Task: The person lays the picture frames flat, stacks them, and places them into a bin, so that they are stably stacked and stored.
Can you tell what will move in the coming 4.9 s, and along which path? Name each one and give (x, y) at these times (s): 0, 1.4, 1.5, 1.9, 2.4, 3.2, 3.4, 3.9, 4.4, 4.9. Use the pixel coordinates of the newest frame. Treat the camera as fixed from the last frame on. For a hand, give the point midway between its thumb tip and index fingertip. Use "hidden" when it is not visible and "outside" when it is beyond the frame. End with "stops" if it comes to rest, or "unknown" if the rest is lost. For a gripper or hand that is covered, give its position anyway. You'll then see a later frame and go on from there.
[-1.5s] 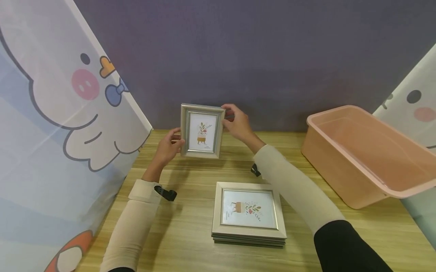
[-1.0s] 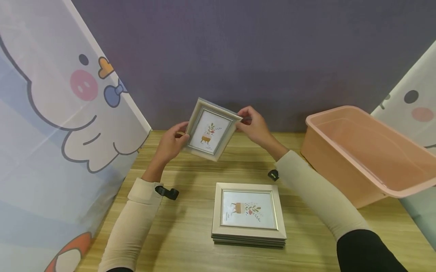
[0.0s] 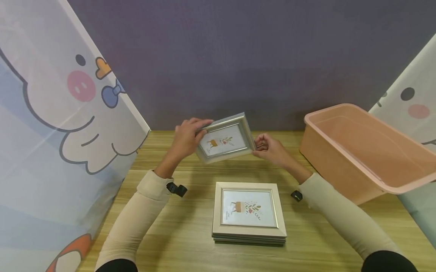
silver picture frame with flower print: (224, 139) (234, 152) (234, 152) (237, 153) (239, 153) (243, 155) stops
left hand: (208, 125) (228, 135) (228, 135) (230, 137) (228, 137) (214, 138) (214, 134) stops
right hand: (255, 149) (263, 142) (263, 142) (262, 144) (266, 145) (273, 147) stops

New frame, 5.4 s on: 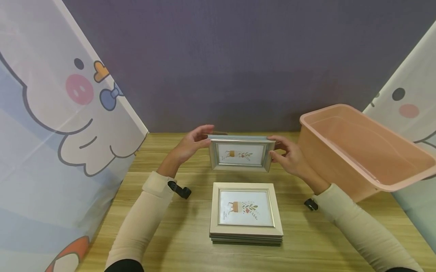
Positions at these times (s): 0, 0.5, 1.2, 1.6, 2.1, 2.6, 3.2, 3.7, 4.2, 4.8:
silver picture frame with flower print: (241, 153) (241, 153) (242, 151) (243, 157) (243, 179) (243, 194) (246, 201) stops
left hand: (211, 134) (211, 136) (211, 131) (212, 133) (213, 152) (214, 170) (217, 178) (217, 183) stops
right hand: (271, 146) (271, 146) (275, 139) (275, 139) (272, 159) (271, 175) (272, 182) (271, 184) (273, 182) (304, 147)

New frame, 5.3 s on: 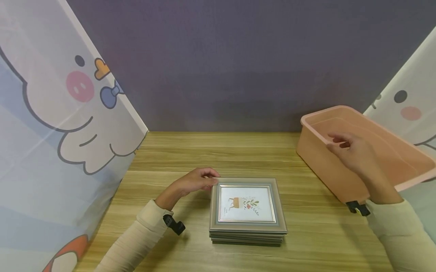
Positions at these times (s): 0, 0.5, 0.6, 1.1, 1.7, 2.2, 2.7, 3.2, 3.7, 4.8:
pink plastic bin: (360, 154) (359, 155) (360, 155) (360, 155) (347, 154) (327, 152) (300, 148) (280, 144) (267, 141) (252, 140)
right hand: (332, 139) (338, 149) (340, 150) (340, 151) (328, 153) (313, 157) (293, 158) (279, 156) (268, 153) (258, 149)

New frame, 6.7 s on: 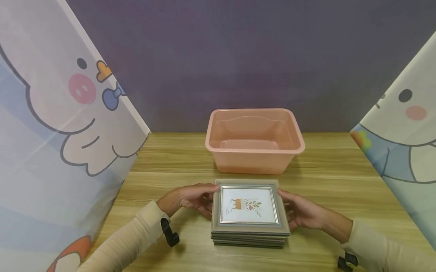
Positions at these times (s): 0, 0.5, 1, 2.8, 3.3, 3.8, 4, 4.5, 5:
silver picture frame with flower print: (249, 206) (250, 204) (250, 204) (252, 181) (258, 161) (261, 129) (262, 118) (259, 102) (254, 108)
stack of picture frames: (249, 240) (248, 238) (248, 237) (253, 221) (257, 205) (260, 172) (260, 159) (257, 136) (253, 137)
left hand: (220, 194) (221, 196) (220, 196) (214, 175) (213, 157) (217, 128) (220, 115) (224, 101) (227, 106)
right hand: (277, 200) (277, 198) (280, 193) (291, 172) (298, 152) (302, 125) (301, 113) (294, 100) (283, 106)

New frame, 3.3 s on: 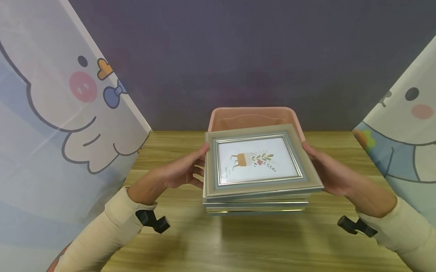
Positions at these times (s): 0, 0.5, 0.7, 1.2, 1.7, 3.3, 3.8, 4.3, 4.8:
silver picture frame with flower print: (258, 160) (262, 128) (262, 117) (260, 100) (256, 107) (254, 129) (253, 137) stops
stack of picture frames: (256, 205) (260, 172) (260, 158) (257, 135) (254, 136) (255, 145) hidden hidden hidden
left hand: (213, 156) (217, 127) (220, 114) (225, 99) (228, 104) (234, 123) (234, 127) (233, 122) unknown
right hand: (299, 151) (304, 125) (302, 112) (296, 98) (285, 104) (277, 124) (274, 126) (273, 120) unknown

